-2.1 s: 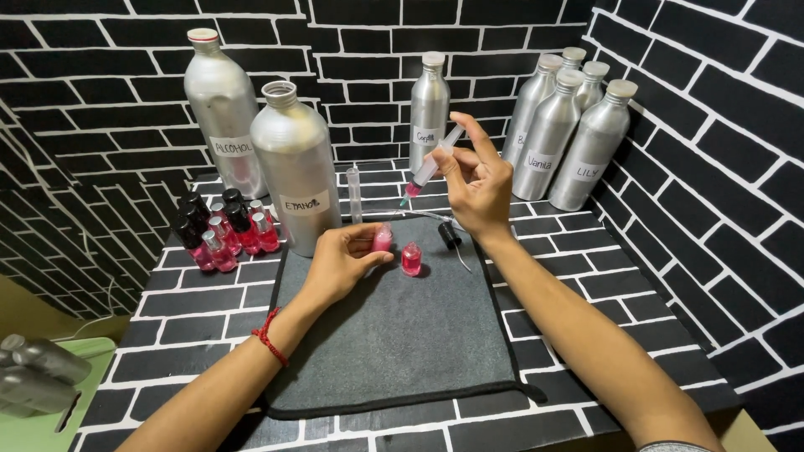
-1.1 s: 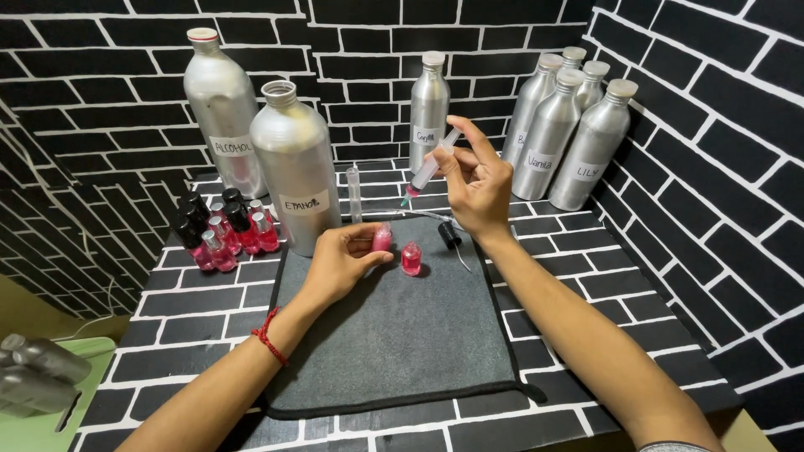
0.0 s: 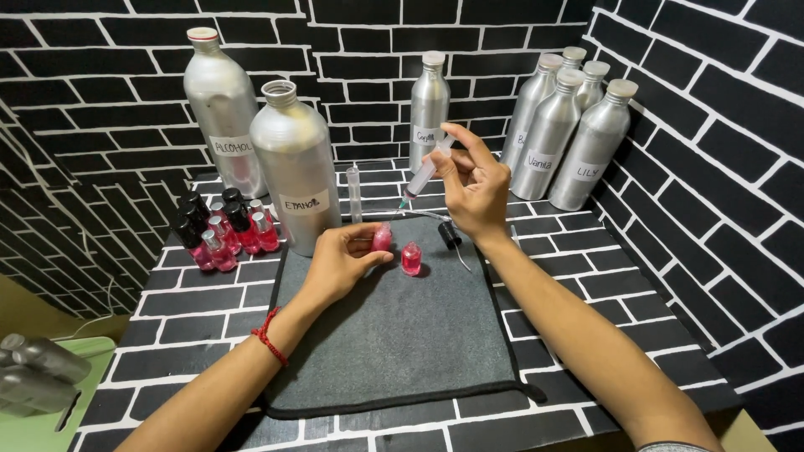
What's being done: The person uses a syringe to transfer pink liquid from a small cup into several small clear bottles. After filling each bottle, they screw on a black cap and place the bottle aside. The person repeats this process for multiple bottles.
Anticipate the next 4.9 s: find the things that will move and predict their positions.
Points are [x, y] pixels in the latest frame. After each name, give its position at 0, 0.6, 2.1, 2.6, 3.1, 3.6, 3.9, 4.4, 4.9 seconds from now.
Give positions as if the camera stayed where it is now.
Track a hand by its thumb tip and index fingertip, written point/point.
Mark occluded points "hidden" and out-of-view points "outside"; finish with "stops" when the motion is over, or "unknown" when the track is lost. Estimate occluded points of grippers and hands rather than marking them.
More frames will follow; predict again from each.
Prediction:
plastic syringe with green needle hub: [423, 175] [427, 173] [453, 152] [438, 227] [429, 235] stops
black bottle cap: [448, 234] [448, 234] [448, 234] [449, 229] [449, 225] [417, 179] [417, 181] [405, 194] [397, 218]
black spray pump with dip tube: [455, 245] [455, 245] [455, 245] [441, 228] [426, 210] [409, 189] [409, 191] [399, 203] [392, 222]
left hand: [394, 259]/[384, 223] [394, 258]/[384, 222] [392, 258]/[381, 222] [392, 260]/[383, 224] [393, 257]/[385, 224] [388, 250]/[382, 219] [390, 250]/[383, 219] [389, 248]/[385, 215] [386, 240]/[391, 207]
right hand: [436, 153]/[441, 126] [437, 151]/[442, 126] [468, 123]/[475, 100] [425, 210]/[421, 195] [444, 232]/[445, 220] [419, 182]/[421, 162] [419, 182]/[418, 164] [405, 197]/[405, 170] [396, 202]/[426, 215]

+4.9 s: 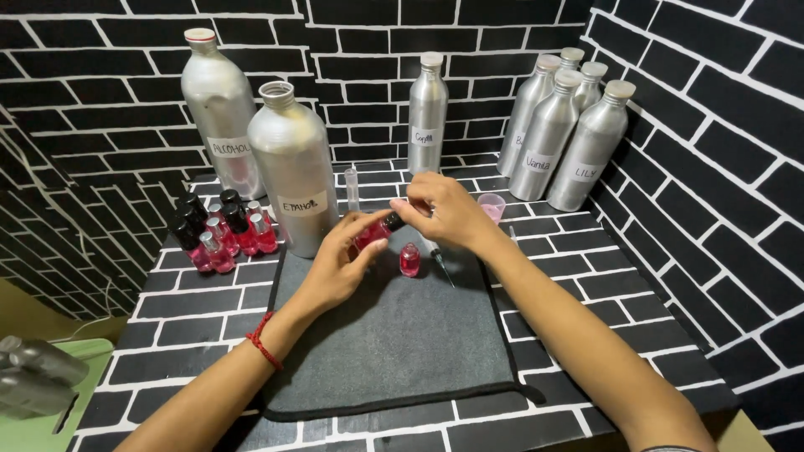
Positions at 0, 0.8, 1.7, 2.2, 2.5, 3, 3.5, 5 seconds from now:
small clear bottle of pink liquid: [371, 234] [368, 231] [363, 227] [346, 228] [349, 242] [350, 243] [353, 240] [373, 254]
black bottle cap: [394, 220] [396, 213] [414, 184] [444, 212] [442, 220] [440, 225] [440, 224] hidden
black spray pump with dip tube: [389, 223] [386, 220] [386, 208] [353, 202] [352, 210] [350, 211] [346, 210] [375, 223]
left hand: [384, 242]/[388, 208] [383, 239]/[387, 205] [377, 232]/[374, 205] [344, 201]/[359, 220] [343, 203]/[366, 218] [341, 205]/[364, 222] [336, 201]/[368, 226] [381, 229]/[382, 222]
right hand: [394, 204]/[424, 217] [390, 219]/[420, 214] [423, 160]/[428, 204] [429, 206]/[446, 212] [427, 219]/[447, 218] [426, 226]/[445, 226] [423, 228]/[442, 224] [420, 209]/[451, 223]

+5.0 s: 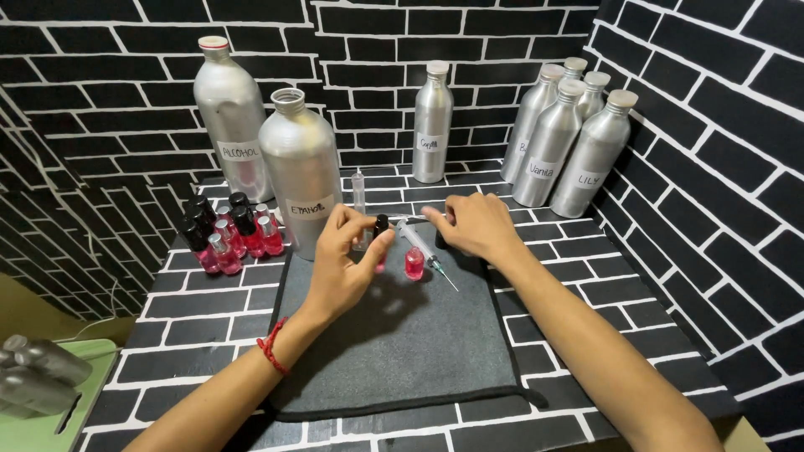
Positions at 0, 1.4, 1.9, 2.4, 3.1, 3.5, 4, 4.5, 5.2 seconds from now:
small clear bottle of pink liquid: [378, 257] [470, 189] [485, 174] [488, 174] [449, 207] [437, 215] [444, 198] [432, 208] [414, 209]
black bottle cap: hidden [444, 235] [444, 235] [444, 235] [412, 217] [395, 218] [382, 228] [379, 218] [375, 210]
black spray pump with dip tube: [381, 226] [463, 163] [474, 157] [485, 151] [446, 183] [432, 193] [422, 182] [401, 209] hidden
left hand: [387, 233]/[388, 226] [345, 209]/[362, 212] [344, 209]/[363, 216] [346, 209]/[365, 217] [369, 220]/[374, 215] [390, 225]/[386, 205] [388, 240]/[373, 216] [375, 221]/[380, 198] [392, 215]/[373, 190]
right hand: [424, 214]/[455, 228] [459, 180]/[456, 146] [486, 171]/[478, 128] [483, 170]/[477, 138] [416, 223]/[433, 203] [401, 227]/[419, 212] [425, 205]/[421, 177] [425, 219]/[416, 198] [403, 222]/[396, 193]

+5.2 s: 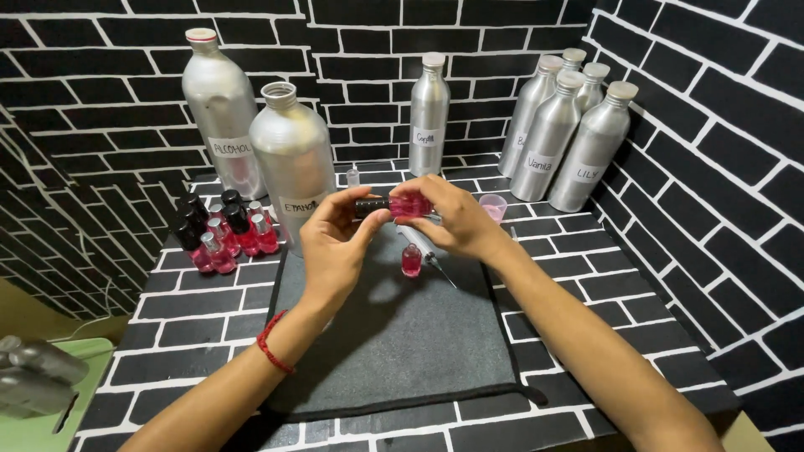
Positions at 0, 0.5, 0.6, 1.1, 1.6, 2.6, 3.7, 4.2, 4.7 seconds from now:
small clear bottle of pink liquid: [410, 206] [269, 245] [273, 250] [257, 257] [256, 257] hidden hidden [249, 257] [249, 257]
short clear bottle of pink liquid: [411, 261] [411, 261] [411, 261] [411, 261] [411, 261] [411, 261] [411, 261] [411, 258] [395, 259]
black bottle cap: [369, 207] [264, 210] [261, 218] [249, 233] [244, 233] hidden hidden [236, 232] [236, 232]
left hand: [388, 213]/[367, 187] [287, 217]/[284, 194] [288, 224]/[277, 201] [267, 245]/[261, 219] [256, 244]/[257, 217] [258, 252]/[256, 193] [323, 251]/[341, 224] [418, 278]/[407, 252] [397, 275]/[391, 254]
right hand: [399, 219]/[392, 190] [431, 196]/[437, 144] [431, 195]/[437, 146] [433, 199]/[434, 158] [437, 197]/[437, 159] [437, 201]/[439, 162] [462, 212]/[461, 197] [523, 264]/[516, 253] [525, 256]/[517, 248]

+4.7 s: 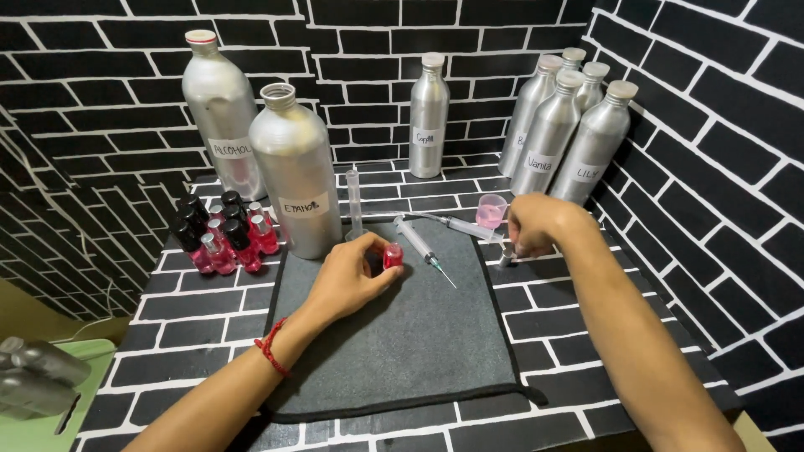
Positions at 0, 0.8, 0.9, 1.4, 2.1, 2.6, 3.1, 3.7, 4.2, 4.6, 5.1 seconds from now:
plastic syringe with green needle hub: [415, 240] [445, 168] [436, 174] [424, 206] [423, 216] [432, 216] [434, 217] [432, 218] [421, 217] [410, 203] [412, 205]
short clear bottle of pink liquid: [393, 259] [393, 256] [393, 256] [397, 255] [388, 268] [387, 274] [386, 278] [386, 279] [392, 268] [395, 251] [394, 252]
left hand: [396, 275]/[390, 254] [397, 271]/[394, 249] [398, 272]/[397, 248] [410, 264]/[410, 238] [406, 226]/[424, 248] [410, 232]/[409, 261] [411, 235]/[410, 266] [409, 236]/[408, 266] [406, 227]/[407, 258] [409, 248]/[410, 226] [410, 268]/[398, 224]
right hand: [524, 256]/[516, 248] [439, 168]/[471, 122] [428, 177]/[458, 134] [429, 175]/[436, 173] [417, 179]/[436, 202] [454, 159]/[489, 188] [456, 158]/[489, 193] [451, 160]/[487, 191] [431, 167]/[450, 196] [404, 198]/[421, 168] [416, 191]/[424, 150]

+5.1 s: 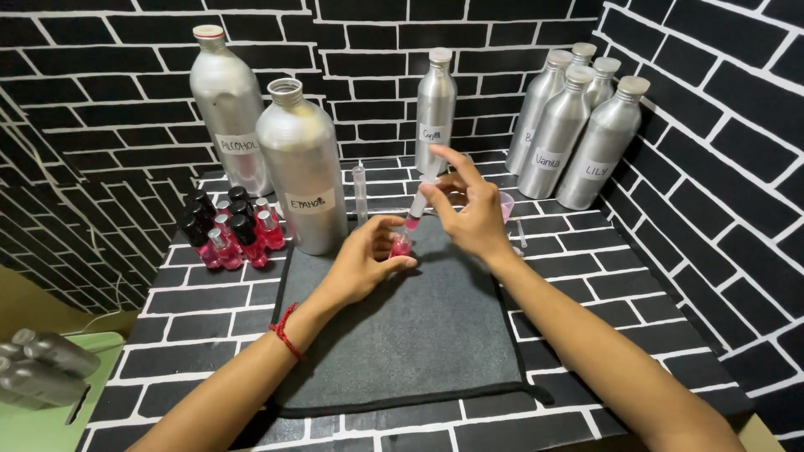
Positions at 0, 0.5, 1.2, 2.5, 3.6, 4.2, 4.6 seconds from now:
plastic syringe with green needle hub: [420, 201] [437, 188] [438, 187] [459, 170] [422, 221] stops
left hand: [417, 265]/[405, 220] [417, 265]/[401, 217] [418, 267]/[401, 220] [415, 269]/[398, 218] [413, 264]/[398, 226] [417, 269]/[404, 240] [416, 262]/[411, 235]
right hand: [423, 187]/[432, 146] [443, 167]/[452, 132] [447, 162]/[455, 134] [474, 139]/[479, 115] [528, 246]/[526, 242] [445, 227]/[439, 221] [424, 229]/[421, 229]

